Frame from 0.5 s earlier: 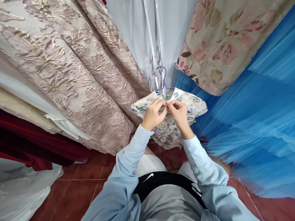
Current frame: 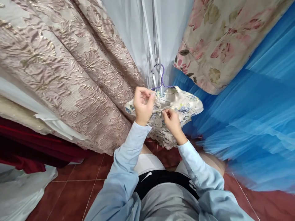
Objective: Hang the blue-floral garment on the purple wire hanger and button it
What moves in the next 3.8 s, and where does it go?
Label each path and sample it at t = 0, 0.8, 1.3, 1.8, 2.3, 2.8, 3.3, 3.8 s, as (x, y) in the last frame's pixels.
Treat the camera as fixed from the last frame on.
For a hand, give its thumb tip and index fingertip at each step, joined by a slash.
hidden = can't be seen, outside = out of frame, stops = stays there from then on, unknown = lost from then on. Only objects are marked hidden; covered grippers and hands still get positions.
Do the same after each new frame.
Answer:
blue-floral white garment: (165, 110) (168, 116) (168, 116) (167, 116) (169, 145) (181, 149) (169, 127) (160, 121)
left hand: (156, 93)/(149, 94) (136, 103)/(131, 100) (137, 101)/(135, 98) unknown
right hand: (163, 112)/(163, 116) (164, 131)/(164, 134) (164, 134)/(165, 137) (164, 134)/(164, 137) (170, 149)/(166, 141) (188, 140)/(194, 143) (179, 97)/(182, 100) (173, 94)/(175, 97)

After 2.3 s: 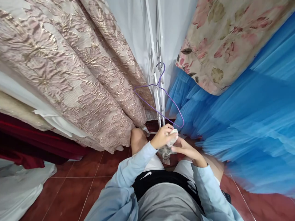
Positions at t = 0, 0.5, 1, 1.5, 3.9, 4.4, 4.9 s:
blue-floral white garment: (169, 145) (180, 149) (169, 126) (160, 120) (152, 121) (150, 116) (151, 117)
purple wire hanger: (159, 98) (159, 98) (159, 98) (159, 98) hidden (156, 88) (156, 88)
left hand: (177, 134)/(174, 138) (172, 149)/(170, 148) (148, 132)/(148, 127) (128, 117)/(128, 116) unknown
right hand: (169, 149)/(166, 141) (188, 141)/(194, 144) (180, 97)/(183, 100) (174, 94)/(176, 97) (163, 134)/(165, 136) (152, 137)/(154, 140) (158, 139)/(159, 141)

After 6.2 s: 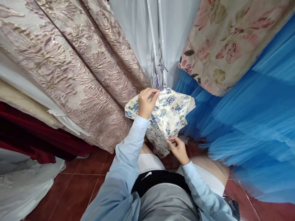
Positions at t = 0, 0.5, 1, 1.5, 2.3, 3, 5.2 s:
blue-floral white garment: (164, 115) (163, 117) (162, 118) (157, 110) (172, 148) (168, 124) hidden
left hand: (159, 92)/(158, 93) (160, 104)/(164, 100) (160, 104)/(164, 102) (121, 86)/(117, 88) (170, 135)/(169, 123) (143, 124)/(143, 124) unknown
right hand: (167, 140)/(168, 142) (161, 101)/(161, 109) (162, 103)/(163, 108) (163, 118)/(163, 121) (173, 131)/(177, 135) (180, 88)/(182, 96) (163, 150)/(158, 149)

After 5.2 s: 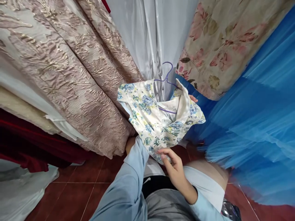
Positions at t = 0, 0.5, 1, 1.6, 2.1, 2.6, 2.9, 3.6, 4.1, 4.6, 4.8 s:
blue-floral white garment: hidden (155, 126) (155, 124) (156, 122) (158, 118) (160, 116) (165, 118) (162, 120) (157, 115) (159, 130) (164, 153)
right hand: (162, 155)/(158, 154) (170, 151)/(166, 153) (163, 137)/(165, 138) (165, 142)/(166, 145) (165, 147)/(167, 150) (166, 147)/(167, 149) (167, 152)/(169, 154) (163, 110)/(162, 116) (160, 125)/(161, 131) (154, 142)/(154, 134) (161, 139)/(159, 138)

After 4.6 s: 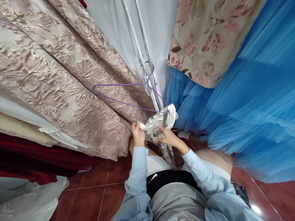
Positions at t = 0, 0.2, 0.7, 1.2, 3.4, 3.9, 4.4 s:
blue-floral white garment: (159, 126) (167, 148) (187, 132) (163, 118) hidden (151, 131) (151, 125)
purple wire hanger: (136, 94) (136, 94) (136, 94) (136, 94) hidden hidden (151, 93)
left hand: (146, 123)/(145, 126) (164, 125)/(162, 123) (162, 135)/(159, 139) (122, 113)/(125, 114) unknown
right hand: (155, 138)/(154, 130) (162, 134)/(160, 134) (199, 103)/(194, 102) (171, 95)/(175, 101) (169, 169)/(158, 148) (167, 144)/(167, 143) (158, 134)/(162, 136)

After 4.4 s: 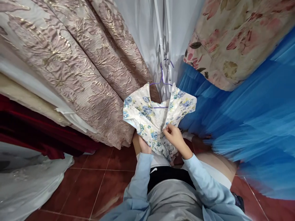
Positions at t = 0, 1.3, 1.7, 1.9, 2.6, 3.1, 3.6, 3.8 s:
blue-floral white garment: (158, 120) (168, 113) (174, 114) (175, 113) (170, 115) (169, 114) (161, 113) (170, 121)
left hand: (145, 130)/(148, 124) (181, 135)/(179, 141) (173, 115)/(171, 121) (168, 90)/(166, 97) (168, 102)/(169, 106) (164, 93)/(161, 93) (126, 102)/(126, 110) (152, 116)/(149, 118)
right hand: (164, 130)/(167, 133) (173, 140)/(175, 140) (172, 142)/(175, 146) (172, 143)/(175, 146) (168, 101)/(167, 108) (164, 101)/(165, 108) (161, 128)/(165, 132) (167, 134)/(170, 137)

